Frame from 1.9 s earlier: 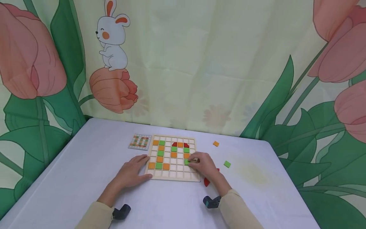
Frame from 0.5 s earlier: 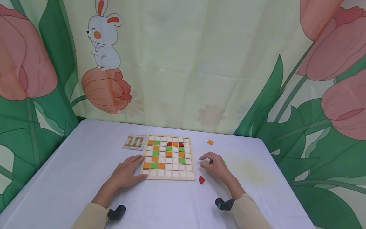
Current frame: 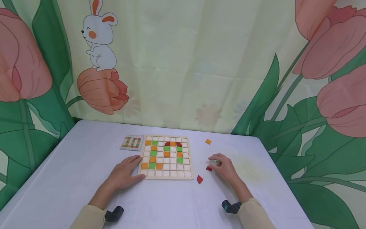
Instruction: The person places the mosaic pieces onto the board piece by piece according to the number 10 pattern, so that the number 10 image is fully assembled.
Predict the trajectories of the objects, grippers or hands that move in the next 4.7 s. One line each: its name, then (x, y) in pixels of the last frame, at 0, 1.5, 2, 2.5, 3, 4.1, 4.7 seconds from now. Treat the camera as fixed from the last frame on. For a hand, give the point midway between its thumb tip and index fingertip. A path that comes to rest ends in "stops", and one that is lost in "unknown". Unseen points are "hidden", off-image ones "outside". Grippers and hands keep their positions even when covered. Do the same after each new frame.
green square tile: (218, 162) (215, 162) (208, 162) (195, 162) (183, 161) (167, 161) (165, 160)
right hand: (210, 163) (218, 162) (209, 162) (197, 162) (185, 162) (169, 161) (168, 161)

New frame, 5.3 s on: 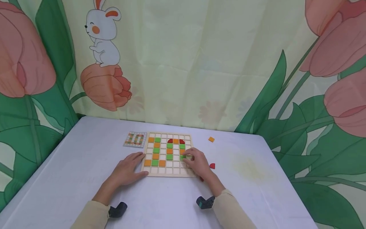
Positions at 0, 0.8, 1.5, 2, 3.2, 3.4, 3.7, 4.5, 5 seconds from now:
red quarter-circle tile: (212, 166) (212, 166) (211, 163) (209, 163) (176, 163) (173, 163) (172, 164) (171, 164) (169, 163)
right hand: (183, 158) (208, 163) (211, 164) (209, 164) (175, 164) (173, 165) (174, 165) (170, 165) (171, 165)

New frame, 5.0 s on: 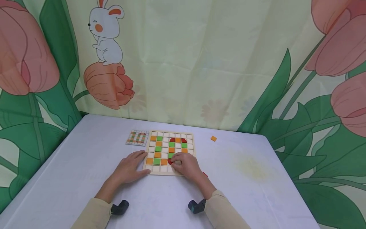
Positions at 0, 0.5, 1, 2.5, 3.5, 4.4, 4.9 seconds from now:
right hand: (172, 164) (173, 164) (177, 162) (214, 172) (214, 161) (214, 145) (214, 140)

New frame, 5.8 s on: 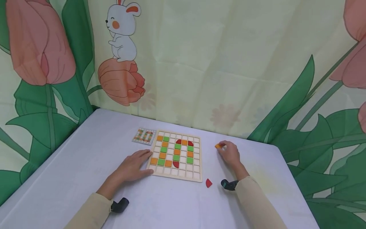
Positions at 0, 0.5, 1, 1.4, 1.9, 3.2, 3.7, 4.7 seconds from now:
orange square tile: (218, 146) (212, 153) (205, 157) (197, 160) (189, 164) (182, 165) stops
right hand: (221, 147) (214, 153) (207, 159) (199, 163) (191, 167) (191, 167) (203, 174) (207, 180)

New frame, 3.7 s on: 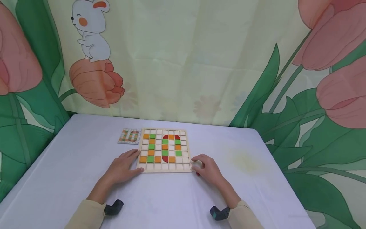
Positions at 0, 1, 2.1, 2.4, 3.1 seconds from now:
red quarter-circle tile: (198, 174) (197, 168) (182, 162) stops
right hand: (193, 165) (197, 169) (182, 164) (182, 163) (181, 161)

